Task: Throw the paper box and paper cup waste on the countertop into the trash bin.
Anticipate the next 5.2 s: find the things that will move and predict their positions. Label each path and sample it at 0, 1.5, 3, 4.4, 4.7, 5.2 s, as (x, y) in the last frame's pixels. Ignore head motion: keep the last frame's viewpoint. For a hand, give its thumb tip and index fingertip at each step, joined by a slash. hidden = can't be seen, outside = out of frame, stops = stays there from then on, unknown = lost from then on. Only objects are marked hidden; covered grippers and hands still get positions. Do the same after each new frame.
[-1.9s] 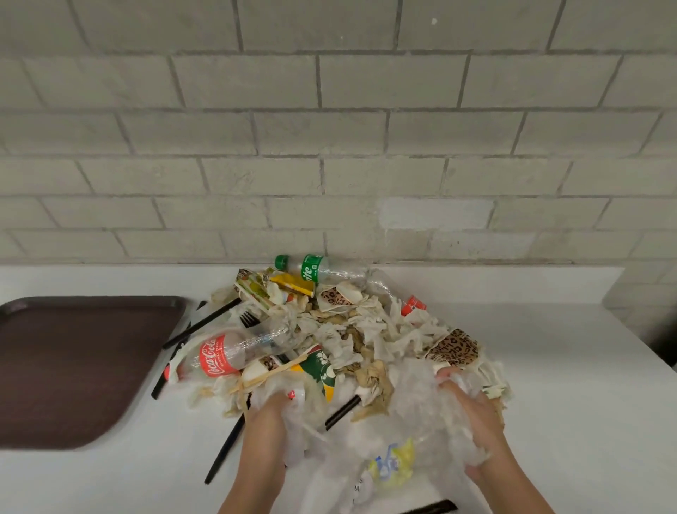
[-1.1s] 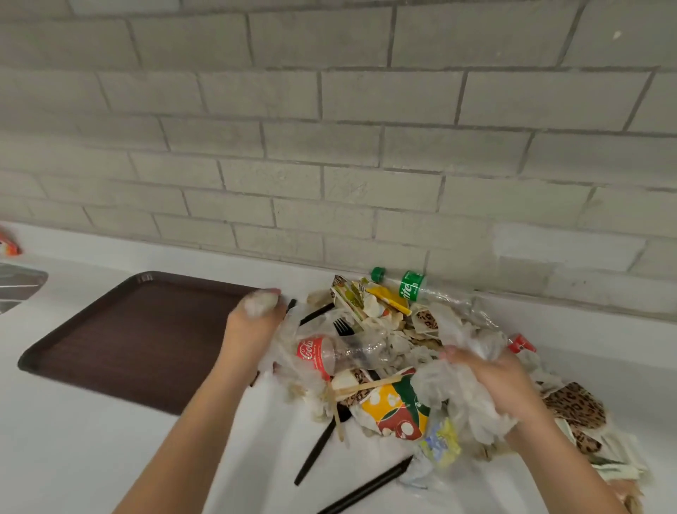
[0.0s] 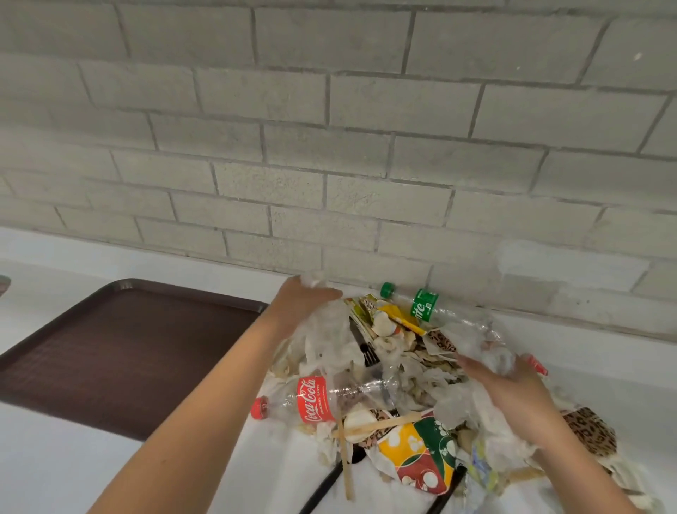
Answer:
crumpled translucent plastic bunch: (320, 323) (296, 315) (265, 304) (308, 345) (239, 338) (263, 323)
clear plastic wrapping with yellow-blue label: (487, 403) (448, 362) (464, 375) (513, 418) (433, 342) (438, 328)
clear Sprite bottle: (427, 305) (417, 302) (426, 327) (426, 422) stops
left hand: (340, 288)/(315, 274) (295, 297)/(290, 287) (261, 286)/(259, 292) (327, 356)/(323, 359) (258, 333)/(256, 328) (279, 323)/(280, 315)
right hand: (459, 356)/(485, 350) (404, 313)/(425, 321) (426, 348)/(426, 306) (480, 366)/(476, 367) (342, 348)/(376, 332) (387, 304)/(412, 306)

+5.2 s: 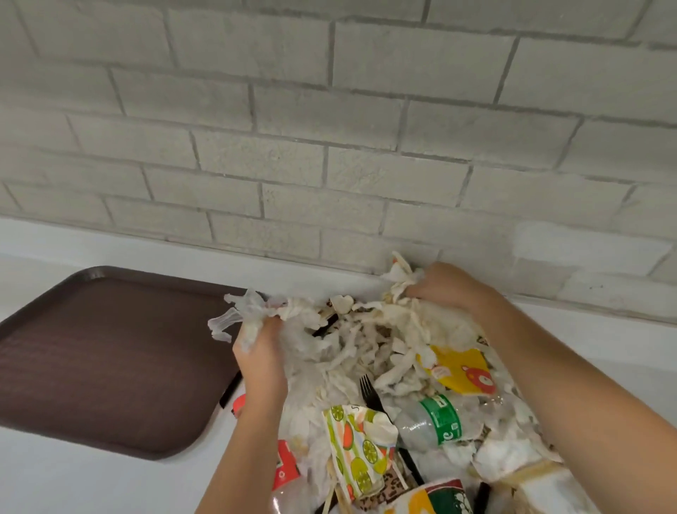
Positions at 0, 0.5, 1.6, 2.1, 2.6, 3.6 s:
crumpled translucent plastic bunch: (259, 318) (260, 306) (211, 407) outside outside outside
clear plastic wrapping with yellow-blue label: (450, 318) (496, 335) outside outside outside outside
left hand: (277, 317)/(279, 309) (259, 295)/(267, 285) (168, 374)/(210, 345) (345, 495)/(360, 488) outside outside
right hand: (394, 292)/(420, 293) (436, 296)/(469, 301) outside unknown

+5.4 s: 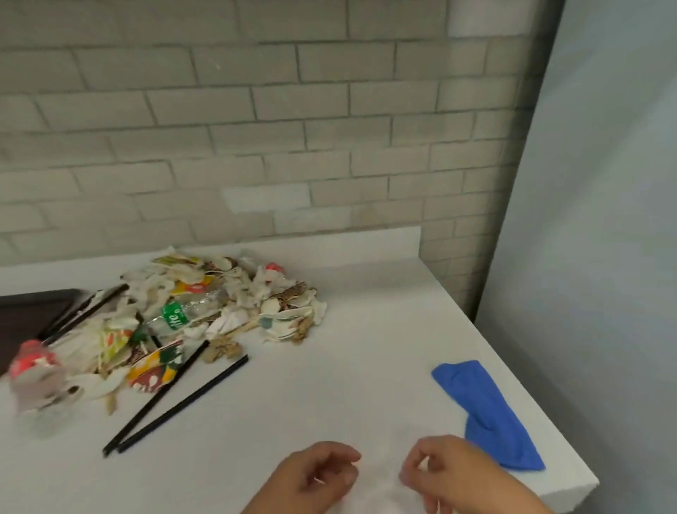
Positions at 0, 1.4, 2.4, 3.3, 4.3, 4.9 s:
green, yellow and red paper cup: (154, 368) (163, 331) outside outside hidden hidden
flattened whitish paper cup: (286, 321) (282, 318) outside hidden hidden hidden
green fruit-print paper cup: (116, 339) (116, 339) (116, 339) (116, 339) (123, 329) (98, 304)
left hand: (361, 477)/(367, 460) (190, 356)/(175, 305) outside (287, 485)/(300, 475) (129, 336)/(122, 309) (96, 306)/(96, 289)
right hand: (399, 472)/(406, 488) (273, 293)/(263, 289) outside outside (159, 288)/(182, 264) (198, 275)/(185, 254)

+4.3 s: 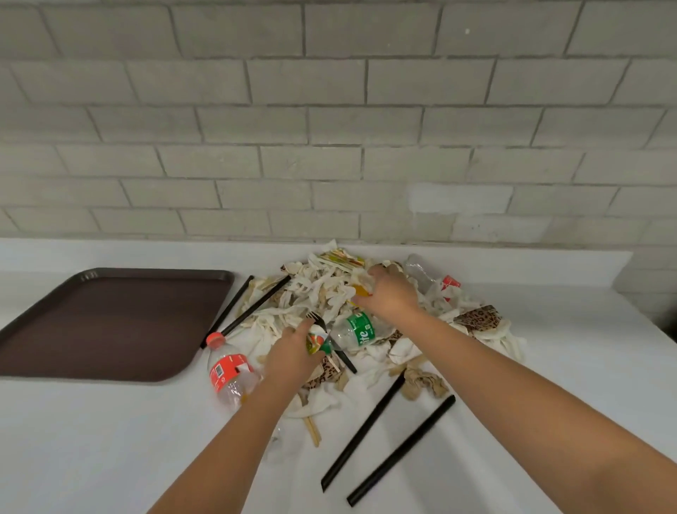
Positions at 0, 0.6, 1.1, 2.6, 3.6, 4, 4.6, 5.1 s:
green fruit-print paper cup: (315, 339) (301, 312) (312, 299) outside hidden hidden hidden hidden
yellow paper cup: (362, 290) (369, 289) (388, 279) outside stops
leopard-print paper cup: (324, 373) (324, 373) (324, 373) hidden hidden (321, 362) (311, 361) (367, 323)
leopard-print paper cup: (478, 318) (478, 318) (478, 318) (478, 318) (478, 318) (478, 318) (472, 320) (524, 321)
left hand: (325, 350)/(311, 315) (301, 314)/(297, 293) (317, 298)/(313, 279) outside (386, 403)/(399, 401) (337, 378)/(307, 346) (325, 358)/(313, 316) (373, 345)/(371, 296)
right hand: (353, 298)/(370, 271) (386, 285)/(369, 258) (402, 271)/(390, 258) outside (503, 389)/(502, 395) (425, 340)/(422, 330) (478, 324)/(471, 313) (534, 335)/(533, 333)

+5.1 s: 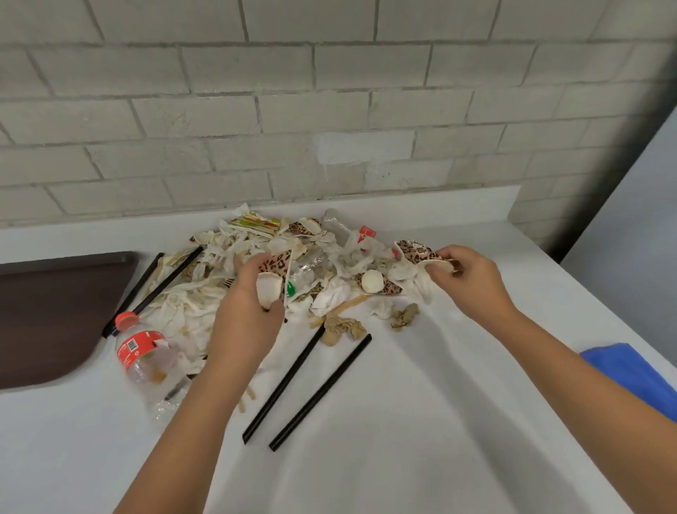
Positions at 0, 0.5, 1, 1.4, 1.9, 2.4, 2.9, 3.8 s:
leopard-print paper cup: (273, 280) outside outside hidden hidden hidden hidden hidden
leopard-print paper cup: (423, 256) outside outside outside outside hidden hidden hidden
leopard-print paper cup: (379, 283) (379, 283) (379, 283) (379, 283) (379, 283) (377, 282) (364, 279) (396, 258)
leopard-print paper cup: (304, 227) (304, 227) (304, 227) (304, 227) (304, 227) (304, 227) (304, 227) (311, 209)
left hand: (277, 300)/(269, 251) outside outside outside (596, 455)/(571, 431) (370, 320)/(363, 315) (293, 232)/(294, 226) (308, 206)/(302, 200)
right hand: (429, 267)/(428, 265) outside outside outside (589, 430)/(575, 428) (387, 292)/(384, 279) (357, 291)/(359, 274) (386, 231)/(381, 232)

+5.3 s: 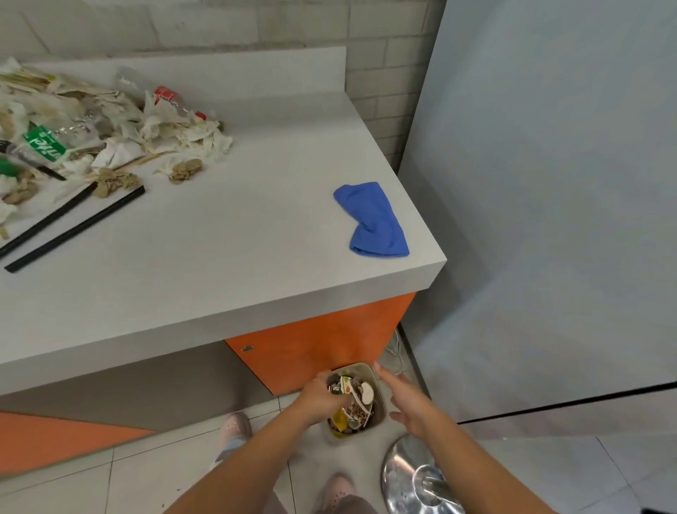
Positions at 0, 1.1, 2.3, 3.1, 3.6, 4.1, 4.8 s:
Hello Summer fruit-print paper cup: (26, 78) (26, 78) outside (94, 111) (319, 333) (352, 379) (307, 365)
flat white paper piece: hidden (25, 60) (48, 50) (185, 143) (381, 352) (371, 376) hidden
left hand: (354, 398)/(333, 373) outside outside (94, 93)/(98, 114) (321, 302)/(326, 299) (351, 362)/(337, 357) (227, 218)/(238, 212)
right hand: (373, 358)/(392, 369) (82, 79)/(83, 83) (69, 37)/(75, 41) (195, 127)/(199, 147) (393, 339)/(391, 342) (381, 376)/(400, 364) (287, 237)/(277, 237)

